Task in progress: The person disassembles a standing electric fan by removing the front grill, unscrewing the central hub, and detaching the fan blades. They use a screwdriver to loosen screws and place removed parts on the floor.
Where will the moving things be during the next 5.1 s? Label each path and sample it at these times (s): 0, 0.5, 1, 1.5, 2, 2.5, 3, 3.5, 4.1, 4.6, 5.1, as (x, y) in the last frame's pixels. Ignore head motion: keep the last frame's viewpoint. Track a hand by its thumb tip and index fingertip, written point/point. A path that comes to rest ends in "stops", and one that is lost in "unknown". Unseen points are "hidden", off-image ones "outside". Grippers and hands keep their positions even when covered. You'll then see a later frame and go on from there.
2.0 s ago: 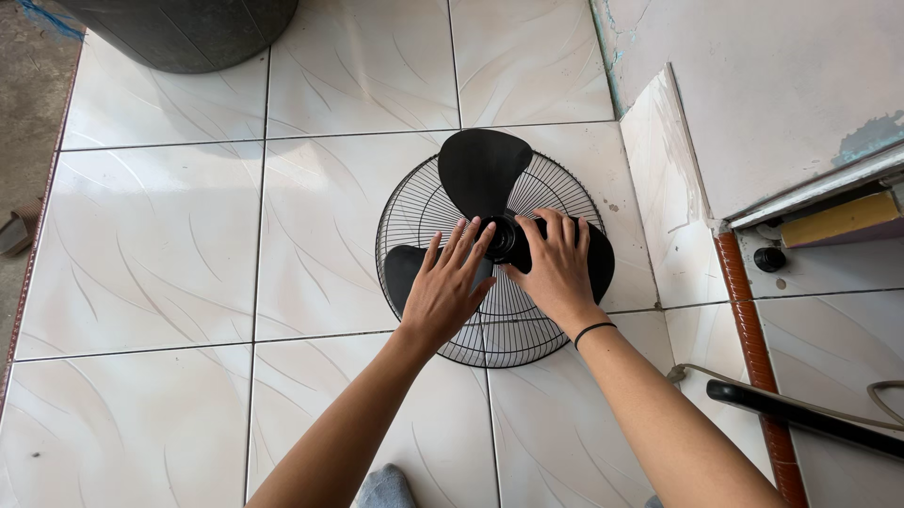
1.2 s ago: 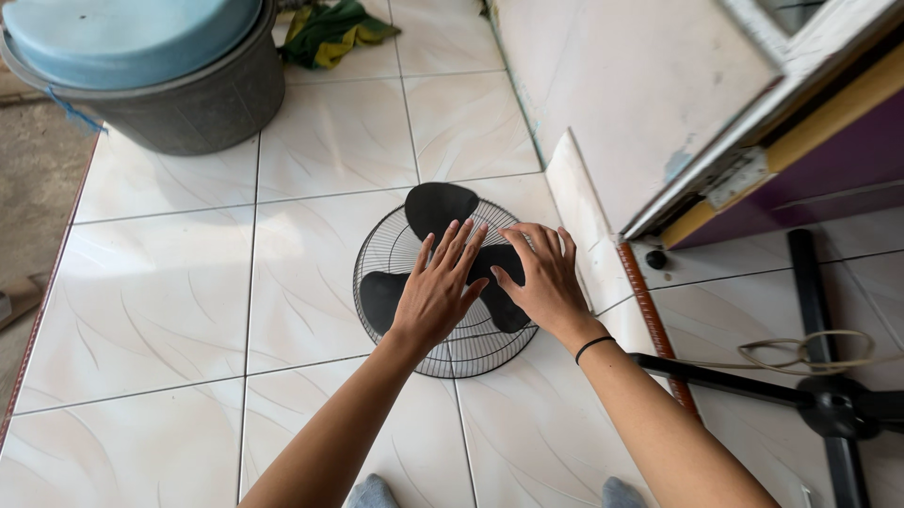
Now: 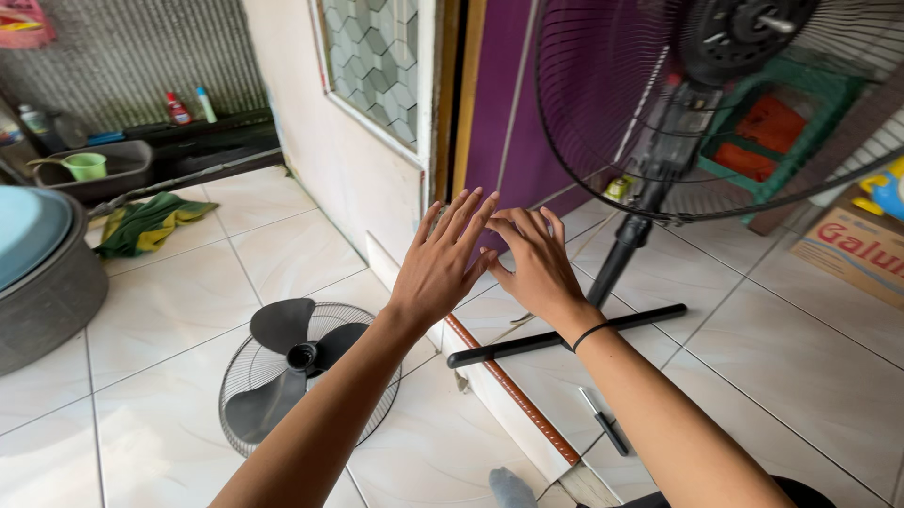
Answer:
black plastic ring nut: (756, 20) (756, 20) (756, 20) (756, 20) (756, 20) (756, 20) (756, 20) (756, 20) (756, 20) (756, 20) (761, 44)
left hand: (499, 255)/(492, 196) (603, 252)/(604, 187) (674, 227)/(687, 161) (672, 203)/(683, 150) (650, 210)/(652, 172) (626, 224)/(657, 190) (621, 225)/(658, 194) (624, 229)/(660, 197) (654, 227)/(666, 197) (702, 130)/(743, 27) (709, 101)/outside
right hand: (488, 261)/(487, 224) (589, 249)/(592, 213) (678, 229)/(687, 196) (690, 204)/(701, 171) (672, 203)/(679, 188) (672, 223)/(680, 201) (673, 228)/(685, 214) (674, 231)/(690, 223) (678, 233)/(692, 220) (736, 142)/(787, 100) (733, 61)/(811, 0)

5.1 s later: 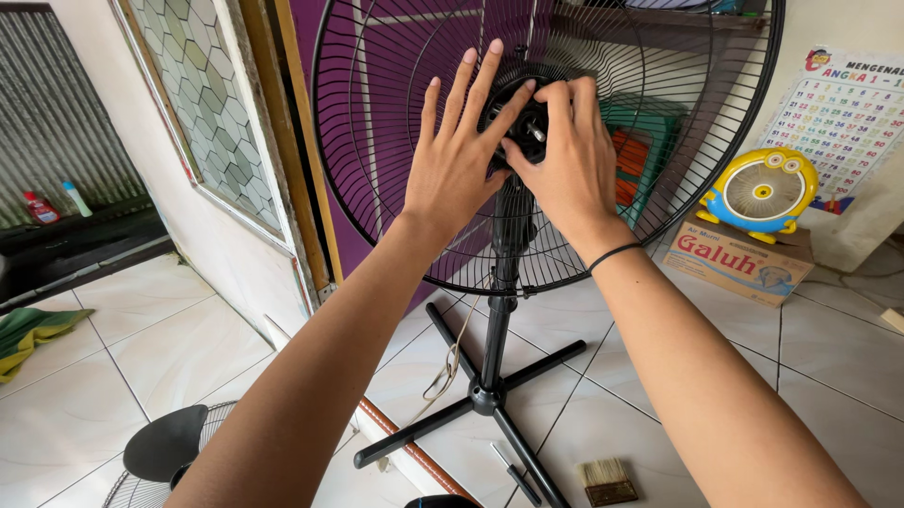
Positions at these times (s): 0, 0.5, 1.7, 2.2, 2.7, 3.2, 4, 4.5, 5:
left hand: (506, 175)/(532, 84) (499, 163)/(525, 61) (510, 167)/(553, 75) (514, 166)/(554, 77) (513, 171)/(552, 78) (500, 172)/(534, 80) (508, 206)/(482, 119) (510, 208)/(484, 119) (510, 203)/(491, 125)
right hand: (507, 145)/(542, 98) (509, 146)/(541, 108) (510, 142)/(541, 106) (508, 146)/(536, 110) (511, 153)/(531, 108) (529, 155)/(532, 117) (518, 147)/(529, 94) (519, 150)/(540, 97) (518, 155)/(538, 95)

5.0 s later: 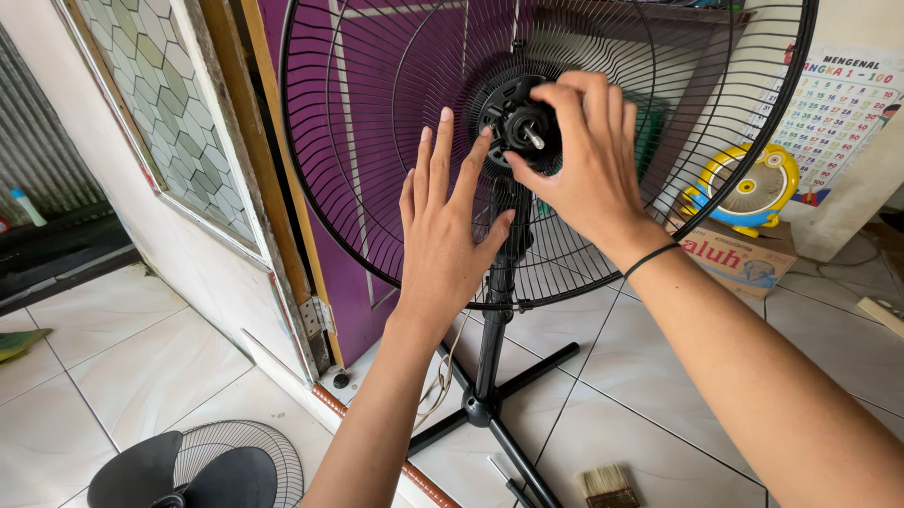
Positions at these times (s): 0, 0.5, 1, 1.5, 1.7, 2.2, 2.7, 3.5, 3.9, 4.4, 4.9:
right hand: (515, 162)/(538, 96) (517, 160)/(526, 96) (520, 155)/(529, 93) (511, 159)/(532, 99) (517, 170)/(515, 112) (454, 504)/(449, 476) (462, 488)/(467, 445) (513, 164)/(559, 99) (521, 166)/(509, 117) (502, 170)/(513, 114) (513, 170)/(526, 113)

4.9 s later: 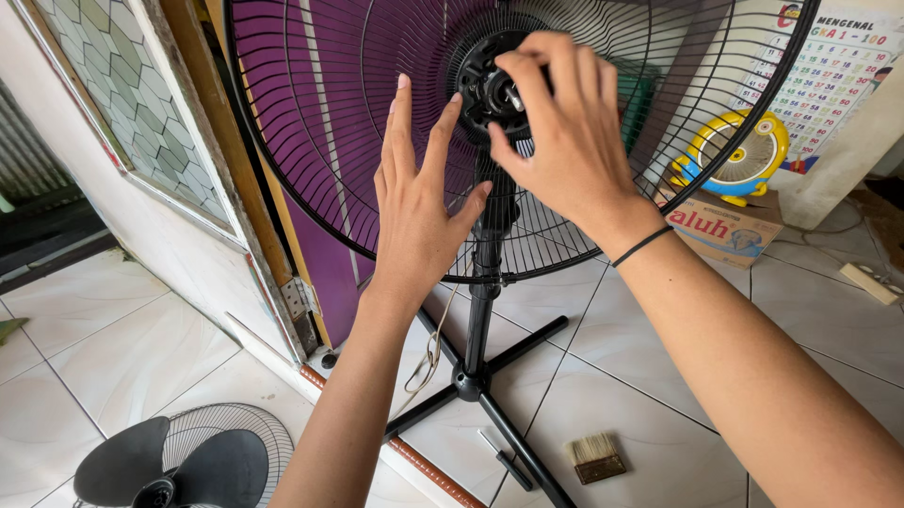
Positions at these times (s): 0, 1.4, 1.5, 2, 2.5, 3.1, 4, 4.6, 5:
left hand: (487, 190)/(456, 96) (489, 189)/(463, 102) (490, 190)/(459, 99) (489, 188)/(461, 100) (490, 189)/(463, 95) (491, 190)/(466, 101) (485, 194)/(461, 107) (486, 194)/(460, 106) (492, 192)/(470, 108)
right hand: (494, 131)/(506, 66) (492, 116)/(519, 50) (501, 122)/(506, 57) (497, 125)/(515, 47) (496, 124)/(501, 57) (496, 120)/(498, 58) (479, 119)/(505, 54) (488, 119)/(514, 48) (488, 116)/(514, 52)

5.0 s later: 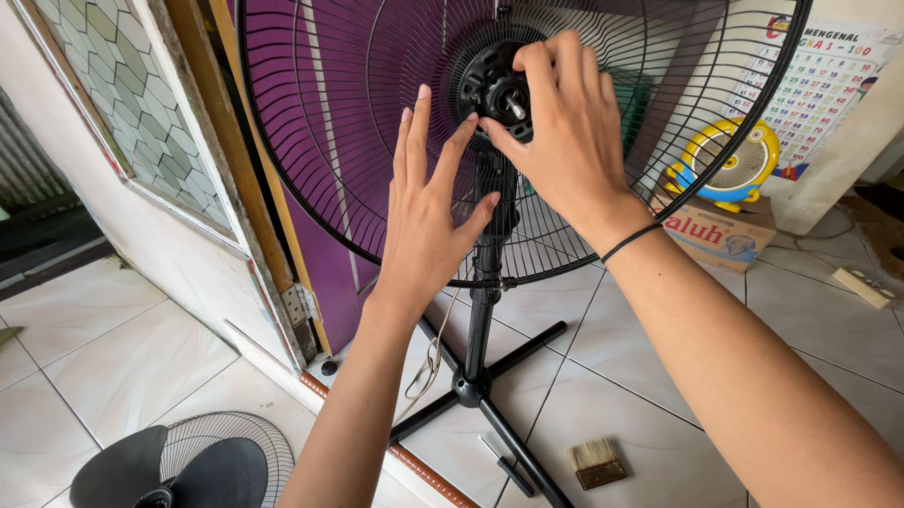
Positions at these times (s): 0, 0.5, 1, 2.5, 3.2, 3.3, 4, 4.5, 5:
right hand: (491, 126)/(517, 65) (501, 138)/(499, 75) (495, 140)/(515, 67) (505, 138)/(500, 78) (503, 141)/(495, 82) (493, 142)/(519, 64) (508, 140)/(497, 73) (506, 140)/(499, 83) (500, 136)/(500, 81)

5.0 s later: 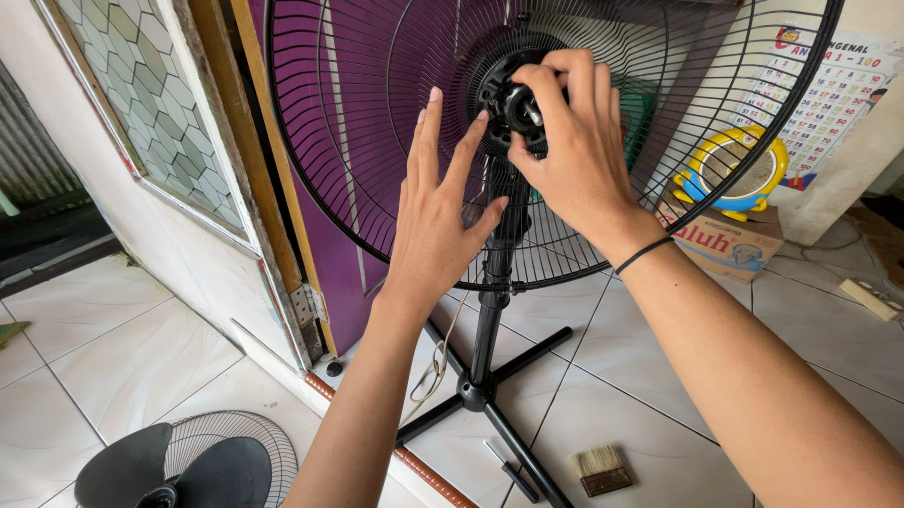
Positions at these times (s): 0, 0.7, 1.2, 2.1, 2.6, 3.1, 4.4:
black plastic ring nut: (527, 110) (527, 109) (528, 110) (535, 116) (538, 131) (511, 190) (396, 311)
left hand: (506, 205)/(485, 116) (506, 204)/(483, 117) (504, 205)/(484, 118) (506, 203)/(486, 114) (501, 193)/(477, 109) (491, 197)/(499, 174) (388, 302)/(373, 300)
right hand: (515, 138)/(518, 83) (520, 143)/(518, 72) (507, 138)/(534, 73) (521, 142)/(533, 88) (522, 162)/(537, 96) (493, 218)/(510, 158) (396, 343)/(396, 288)

